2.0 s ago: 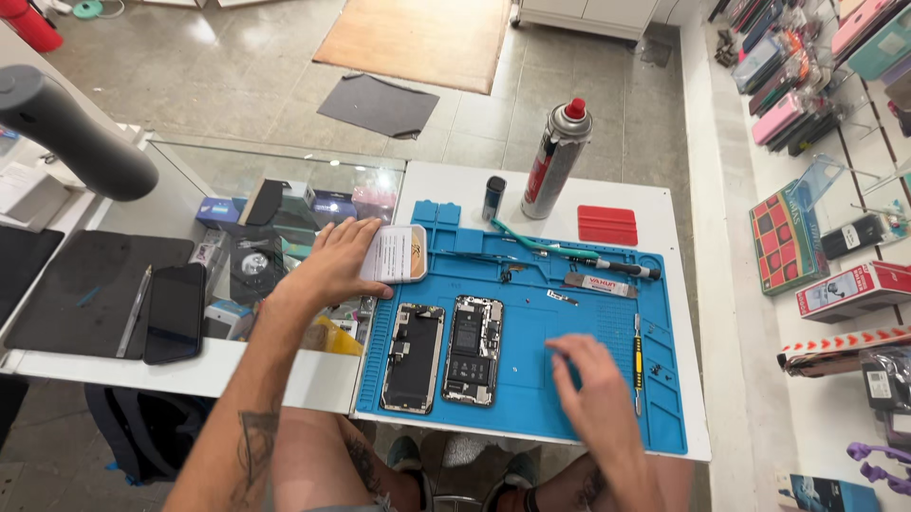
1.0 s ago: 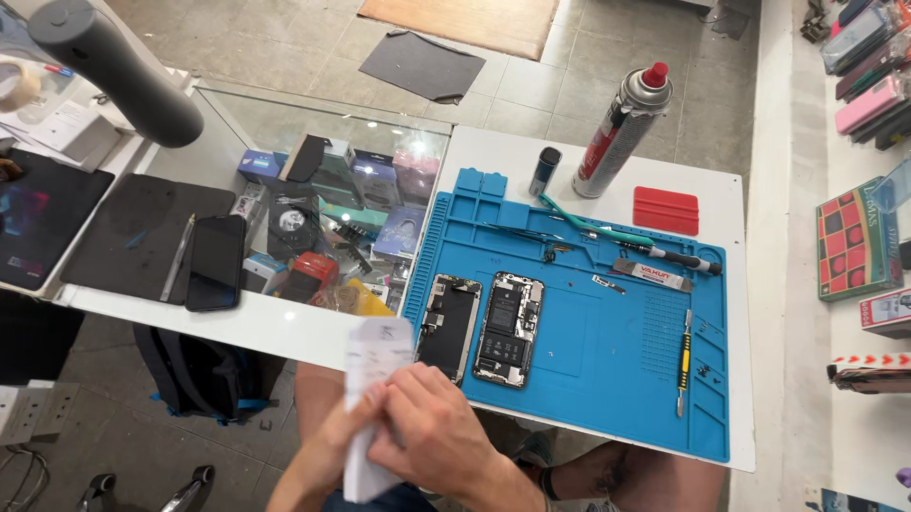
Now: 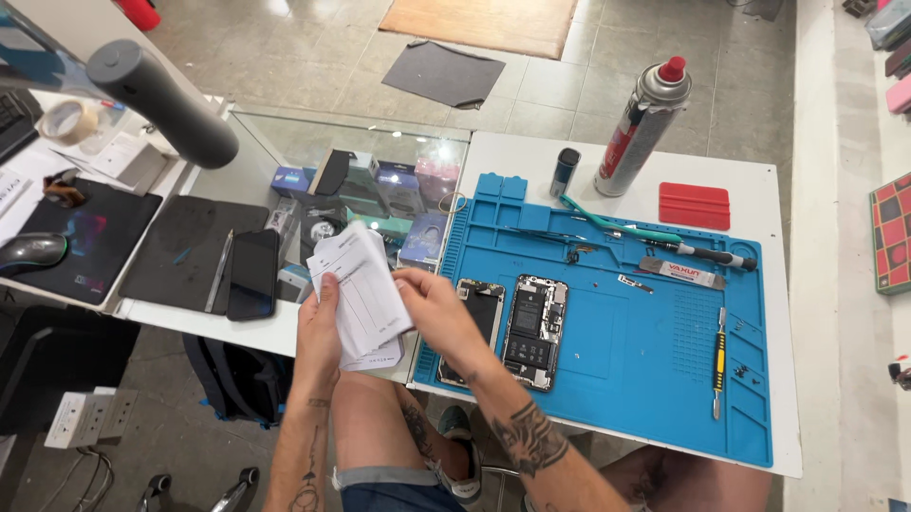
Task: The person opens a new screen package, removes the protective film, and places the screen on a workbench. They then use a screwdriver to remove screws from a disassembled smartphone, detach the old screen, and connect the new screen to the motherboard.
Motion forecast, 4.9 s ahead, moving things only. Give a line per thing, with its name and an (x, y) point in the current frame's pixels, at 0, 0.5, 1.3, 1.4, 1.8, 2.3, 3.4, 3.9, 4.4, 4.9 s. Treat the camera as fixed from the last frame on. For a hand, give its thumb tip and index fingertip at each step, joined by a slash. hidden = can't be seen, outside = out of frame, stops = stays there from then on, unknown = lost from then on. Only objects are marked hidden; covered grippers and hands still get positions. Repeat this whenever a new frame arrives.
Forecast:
white replacement screen box: (356, 306) (412, 280) (385, 302) (389, 302) (386, 298) (559, 320) (631, 353) (632, 338) stops
white paper invoice: (364, 292) (327, 258) (326, 243) stops
yellow and black pry tool: (719, 363) (719, 363) (719, 363) (719, 363) (719, 363) (719, 363) (719, 363) (735, 370) (769, 410) (744, 429)
left hand: (329, 270)/(353, 282) (317, 260)/(267, 245) (377, 296)/(389, 260) (382, 299)/(393, 258) (376, 294)/(394, 265) (527, 313)/(567, 302) (622, 337)/(635, 311) (637, 324)/(619, 290) (651, 325)/(618, 287) (656, 327)/(619, 289)
right hand: (394, 285)/(374, 278) (429, 281)/(428, 274) (375, 338)/(388, 271) (376, 336)/(392, 269) (376, 339)/(397, 269) (541, 351)/(587, 291) (711, 350)/(687, 340) (738, 359)/(734, 376) (717, 399)/(723, 387) (699, 406)/(700, 389)

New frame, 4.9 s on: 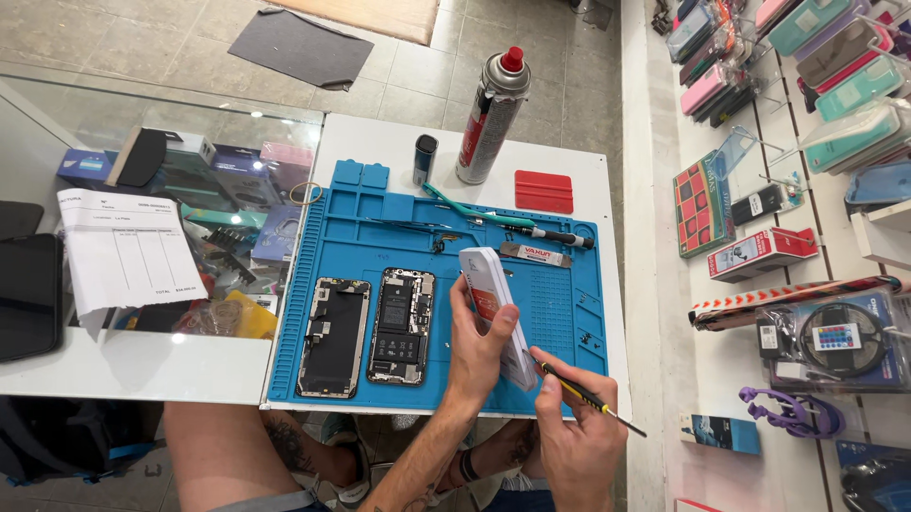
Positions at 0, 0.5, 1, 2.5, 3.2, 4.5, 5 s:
yellow and black pry tool: (585, 395) (546, 411) (540, 411) (527, 297) (606, 332) (546, 337) (556, 375)
left hand: (511, 310)/(481, 275) (510, 311)/(478, 277) (512, 311)/(479, 277) (526, 314)/(476, 270) (519, 319)/(477, 270) (512, 321)/(522, 294) (471, 302)/(514, 292)
right hand: (550, 379)/(551, 363) (528, 385)/(539, 373) (526, 383)/(540, 370) (505, 281)/(520, 255) (584, 302)/(563, 294) (507, 350)/(528, 309) (512, 372)/(531, 321)

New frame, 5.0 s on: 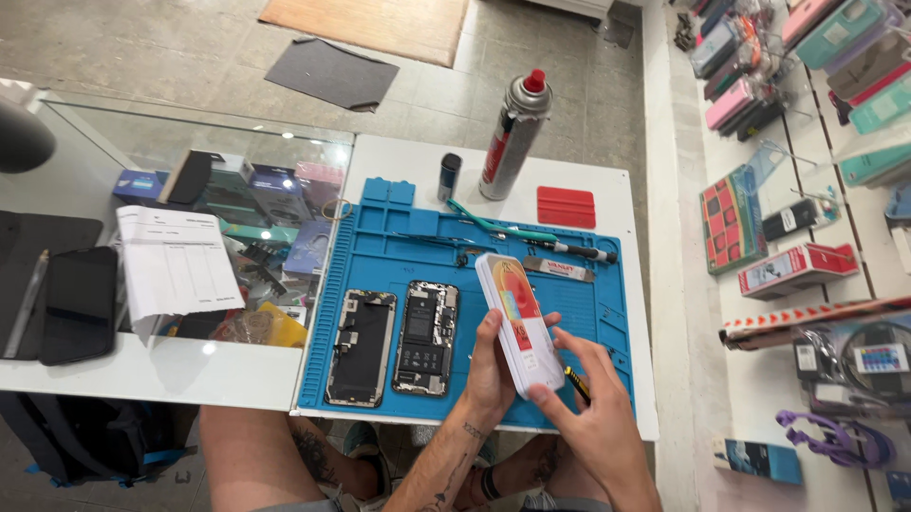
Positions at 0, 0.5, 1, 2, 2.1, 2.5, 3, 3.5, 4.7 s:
white replacement screen box: (518, 324) (509, 316) (507, 314) (510, 315) (518, 317) (526, 322) (525, 322) (524, 323) (237, 317)
yellow and black pry tool: (576, 381) (565, 415) (566, 413) (582, 417) (597, 415) (582, 382) hidden hidden (377, 401)
left hand: (492, 313)/(535, 304) (467, 304)/(526, 288) (483, 312)/(529, 297) (490, 315)/(528, 296) (507, 317)/(543, 301) (514, 329)/(557, 312) (494, 322)/(535, 306) (496, 323)/(535, 310) (197, 305)/(214, 295)
right hand: (533, 383)/(552, 333) (559, 420)/(558, 382) (555, 412)/(551, 378) (554, 410)/(561, 382) (562, 397)/(585, 369) (557, 371)/(564, 325) (634, 371)/(586, 358) (618, 368)/(627, 348) (363, 402)/(358, 376)

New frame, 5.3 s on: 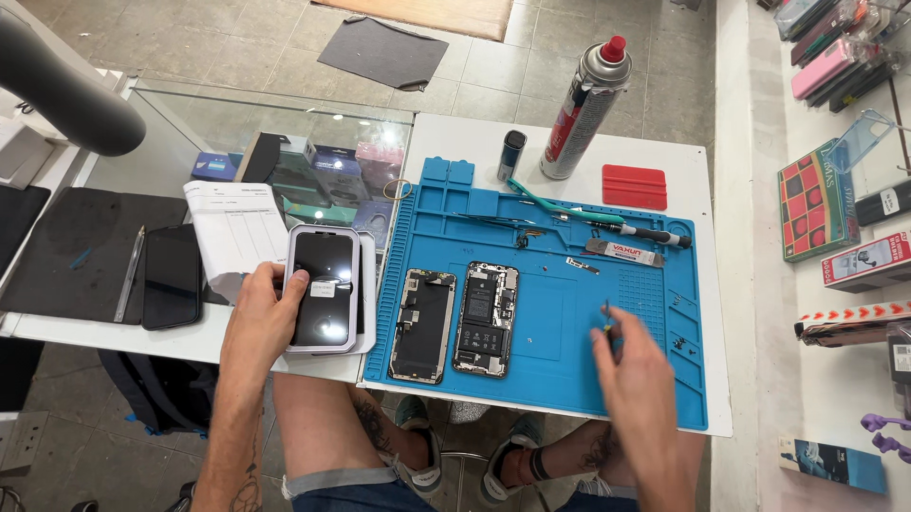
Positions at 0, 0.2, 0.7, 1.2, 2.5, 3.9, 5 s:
old phone screen with metal backing: (423, 326) (423, 326) (423, 326) (425, 319) (404, 319) (561, 336) (563, 336)
black and grey precision screwdriver: (643, 233) (643, 233) (643, 233) (643, 233) (643, 233) (670, 239) (644, 296)
left hand: (297, 272)/(294, 282) (317, 280)/(290, 280) (337, 290)/(288, 275) (444, 340)/(399, 312) (396, 324)/(372, 313) (584, 330)/(575, 302) (581, 333)/(589, 293)
right hand: (593, 335)/(605, 310) (605, 321)/(619, 295) (589, 316)/(598, 291) (568, 305)/(569, 283) (494, 334)/(501, 329) (676, 253)/(675, 234) (657, 300)/(659, 290)

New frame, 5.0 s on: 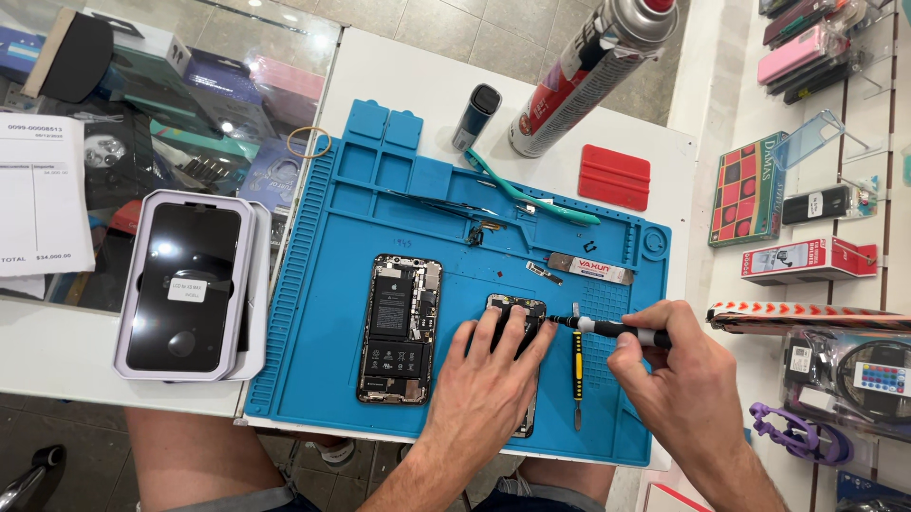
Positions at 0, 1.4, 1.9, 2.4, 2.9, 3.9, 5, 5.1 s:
old phone screen with metal backing: (510, 366) (507, 369) (507, 371) (506, 372) (506, 373) (507, 370) (518, 388) (518, 388)
black and grey precision screwdriver: (612, 330) (590, 323) (595, 321) (596, 324) (599, 324) (746, 260) (752, 296) (741, 297)
left hand: (533, 367)/(549, 322) (533, 371)/(544, 324) (533, 372)/(544, 323) (534, 374)/(544, 325) (532, 371)/(543, 325) (533, 372)/(535, 330) (584, 300)/(582, 288) (561, 319)/(563, 304)
right hand: (627, 340)/(632, 328) (592, 338)/(595, 317) (587, 334)/(603, 307) (585, 332)/(607, 309) (605, 329)/(610, 317) (755, 253)/(770, 248) (760, 293)/(776, 288) (754, 294)/(769, 291)

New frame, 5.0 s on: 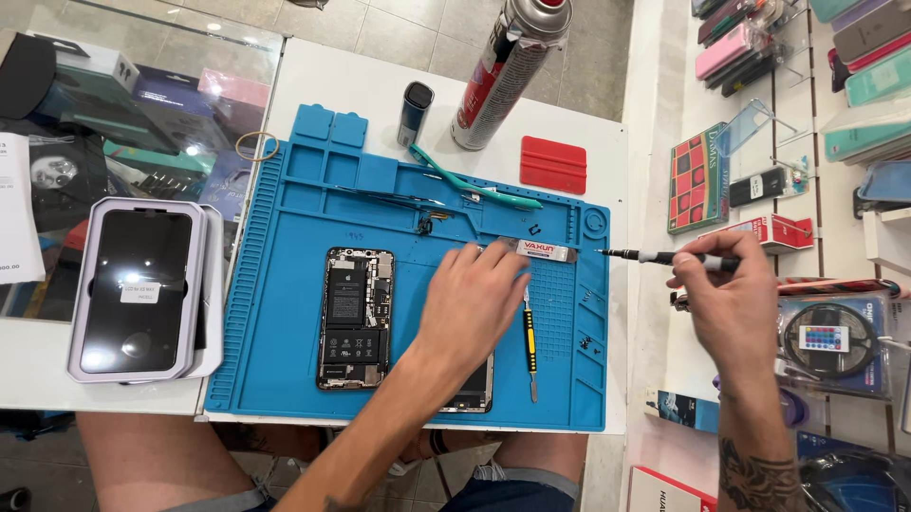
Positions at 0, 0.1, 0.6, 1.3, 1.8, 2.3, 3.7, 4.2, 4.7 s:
old phone screen with metal backing: (471, 363) (471, 363) (465, 349) (463, 344) stops
black and grey precision screwdriver: (672, 259) (662, 261) (565, 289) (527, 280) (522, 279) (517, 279) (514, 278) (508, 277) (473, 267)
left hand: (526, 277)/(524, 266) (506, 296)/(506, 282) (488, 335)/(487, 296) (483, 336)/(475, 296) (482, 336)/(475, 299) (482, 336)/(474, 297) (482, 336)/(474, 297) (481, 333)/(473, 288) (482, 331)/(471, 288)
right hand: (681, 257)/(694, 251) (676, 258)/(688, 254) (573, 297)/(579, 296) (532, 283)/(543, 282) (529, 282)/(540, 281) (523, 281)/(535, 280) (520, 281)/(533, 281) (515, 282)/(525, 280) (479, 280)/(466, 264)

